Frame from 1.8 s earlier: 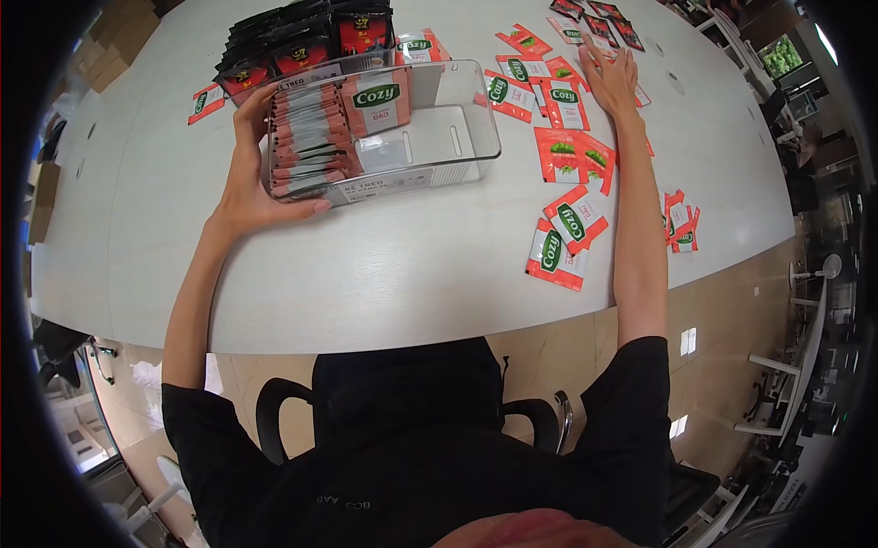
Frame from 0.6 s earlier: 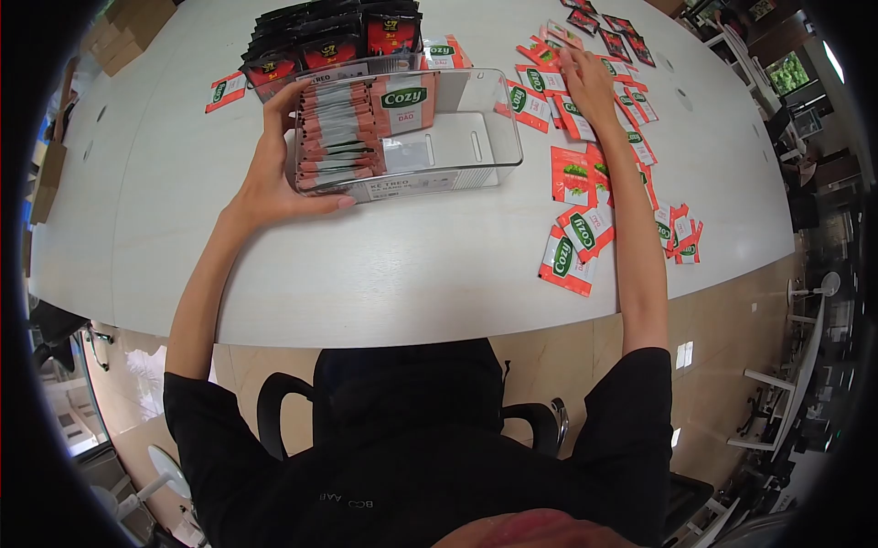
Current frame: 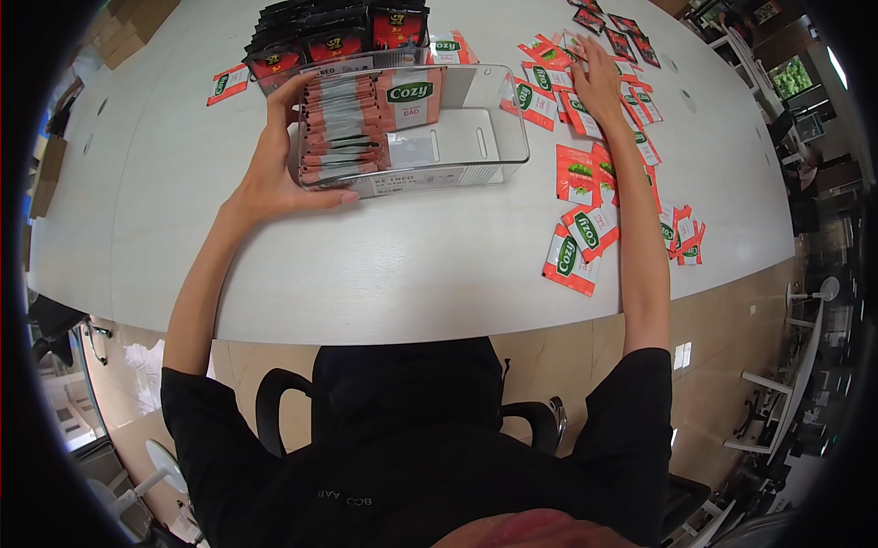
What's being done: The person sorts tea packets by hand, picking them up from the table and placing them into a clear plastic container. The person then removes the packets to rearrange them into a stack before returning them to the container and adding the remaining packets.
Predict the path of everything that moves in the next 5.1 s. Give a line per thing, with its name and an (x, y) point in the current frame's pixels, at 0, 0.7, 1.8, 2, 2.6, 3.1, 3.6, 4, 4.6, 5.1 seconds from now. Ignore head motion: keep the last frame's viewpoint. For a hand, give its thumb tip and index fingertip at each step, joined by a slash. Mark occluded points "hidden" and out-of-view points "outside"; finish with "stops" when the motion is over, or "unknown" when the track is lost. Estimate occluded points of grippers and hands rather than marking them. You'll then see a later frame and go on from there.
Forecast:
small bunch of pale pink Cozy tea packets: (569, 45) (562, 55) (557, 55) (557, 54) (557, 53) (560, 59) (568, 54) (589, 53) (493, 94) (478, 98)
right hand: (575, 60)/(576, 40) (558, 67)/(565, 51) (584, 53)/(577, 49) (585, 59)/(577, 57) (553, 65)/(565, 47) (571, 68)/(577, 64) (577, 56)/(581, 53) (623, 50)/(626, 52) (518, 82)/(520, 52) (485, 120)/(506, 114)

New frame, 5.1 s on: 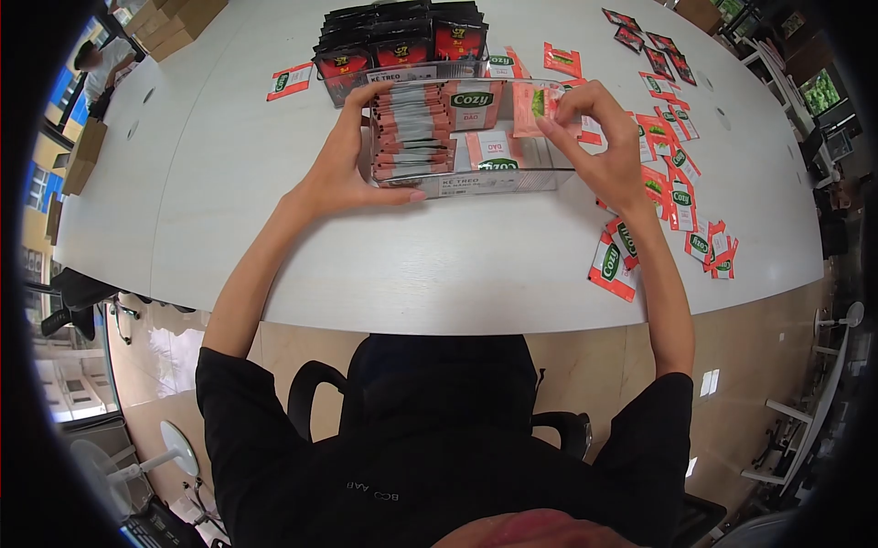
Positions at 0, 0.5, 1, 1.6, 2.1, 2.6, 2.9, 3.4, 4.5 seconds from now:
small bunch of pale pink Cozy tea packets: (535, 110) (526, 107) (532, 106) (511, 154) (511, 154) (495, 154) (505, 109) (514, 107) (509, 115)
right hand: (542, 130)/(560, 125) (547, 123)/(567, 83) (551, 130)/(553, 111) (549, 122)/(530, 128) (538, 126)/(539, 127) (521, 169)/(512, 133) (509, 126)/(518, 100) (509, 119)/(521, 96) (524, 113)/(518, 88)

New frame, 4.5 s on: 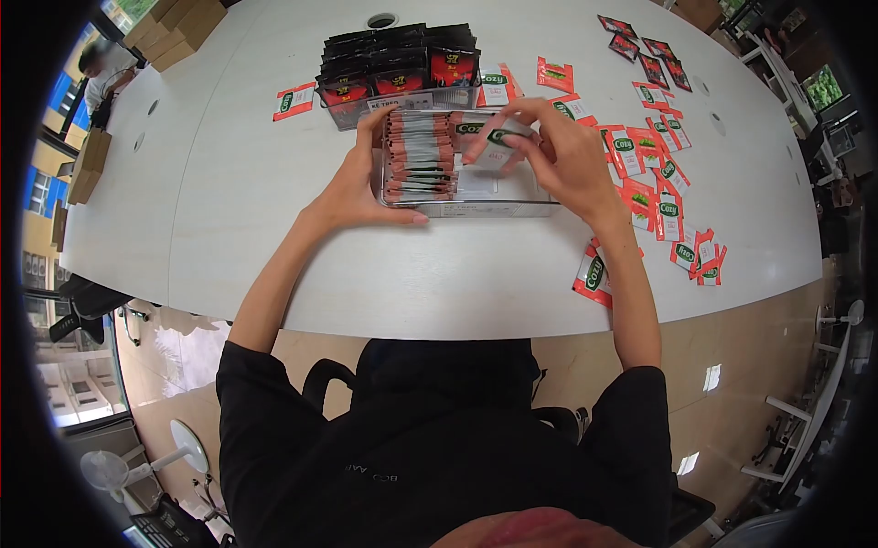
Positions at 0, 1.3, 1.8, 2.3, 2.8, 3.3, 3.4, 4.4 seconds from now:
small bunch of pale pink Cozy tea packets: (499, 144) (494, 153) (481, 143) stops
left hand: (422, 219)/(392, 103) (402, 117)/(382, 98) (377, 107)/(378, 109) (378, 108)/(383, 113) stops
right hand: (513, 141)/(507, 119) (509, 151)/(508, 133) (503, 140)/(503, 116) (496, 145)/(513, 138) (645, 109)/(648, 109) (656, 161)/(672, 149) (631, 158)/(655, 142) (666, 142)/(689, 121)

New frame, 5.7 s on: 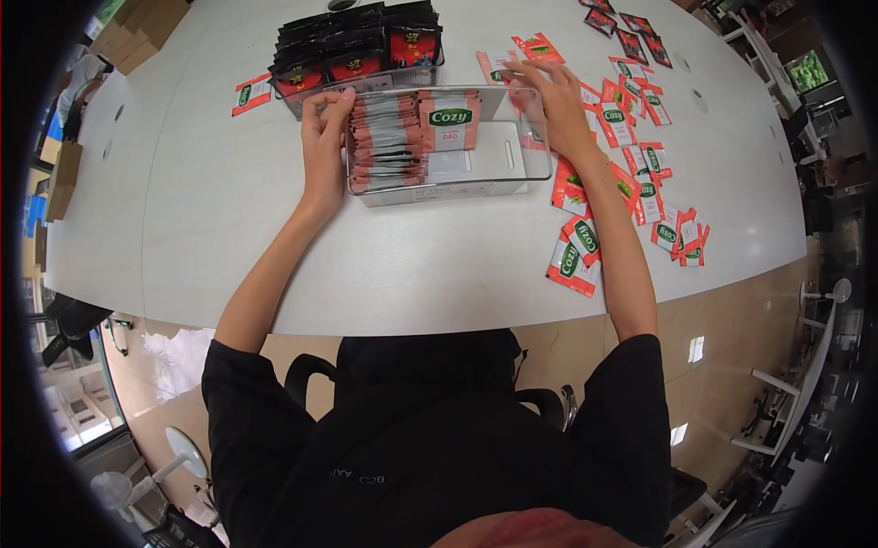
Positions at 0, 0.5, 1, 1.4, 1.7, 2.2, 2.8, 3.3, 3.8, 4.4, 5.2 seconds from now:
pale pink Cozy tea packet: (498, 70) (524, 85) (565, 76) (487, 97) (471, 115) (450, 130) stops
stack of red Cozy tea packets: hidden hidden hidden hidden hidden hidden hidden hidden (584, 134) (603, 132) (586, 146)
right hand: (516, 89)/(512, 65) (528, 96)/(538, 64) (546, 79)/(562, 62) (494, 103)/(491, 91) (487, 117)/(487, 94) (598, 55)/(599, 42) (721, 154)/(721, 158) (611, 117)/(622, 96) (571, 137)/(571, 98) (595, 116)/(594, 95) (576, 129)/(574, 121)

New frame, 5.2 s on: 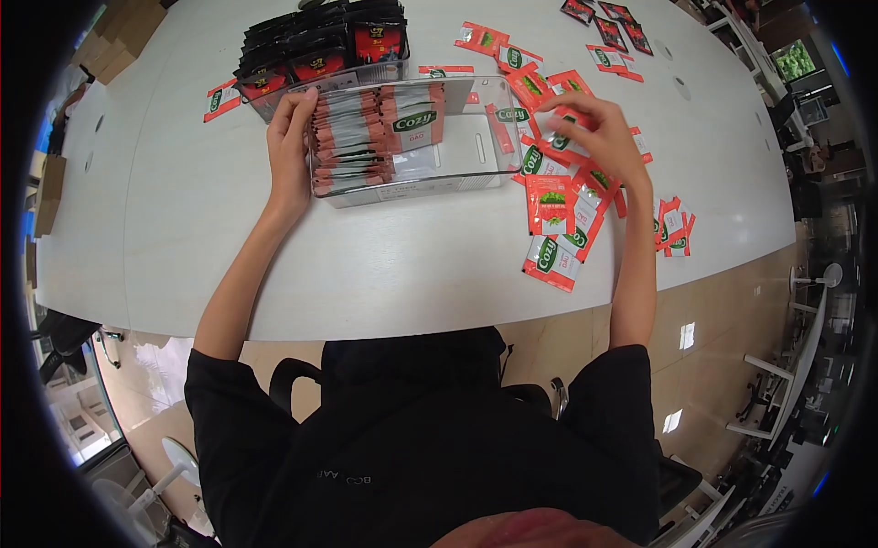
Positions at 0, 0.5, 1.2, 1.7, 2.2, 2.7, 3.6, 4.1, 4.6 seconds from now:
stack of red Cozy tea packets: (561, 136) (546, 157) (577, 111) (529, 127) (556, 102) (553, 106) (577, 94) (486, 111) (433, 142)
right hand: (550, 119)/(547, 110) (536, 184)/(540, 133) (574, 103)/(586, 95) (510, 140)/(542, 106) (534, 111)/(565, 73) (558, 116)/(536, 69) (571, 95)/(568, 83) (495, 93)/(504, 84) (442, 146)/(445, 96)

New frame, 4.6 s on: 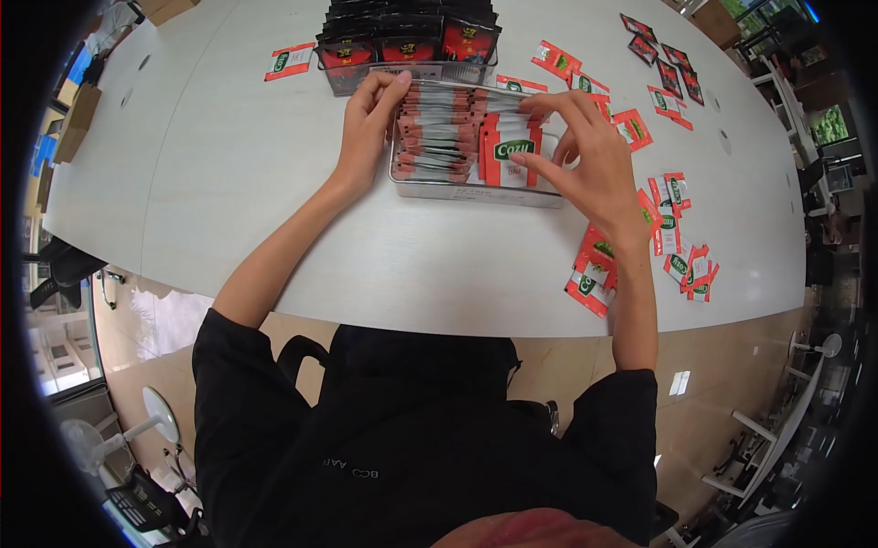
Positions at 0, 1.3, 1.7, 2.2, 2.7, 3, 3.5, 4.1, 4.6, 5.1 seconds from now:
bunch of red Cozy tea packets: (630, 130) (630, 130) (593, 120) (619, 129) (623, 129) (627, 127) (602, 114) (597, 92) (615, 112) (559, 144)
right hand: (521, 158)/(533, 111) (595, 107)/(606, 91) (589, 126)/(605, 100) (611, 124)/(620, 101) (636, 105)/(635, 97) (636, 119)/(644, 101) (593, 120)/(591, 96) (589, 121)/(591, 98) (617, 110)/(630, 101) (562, 150)/(577, 119)

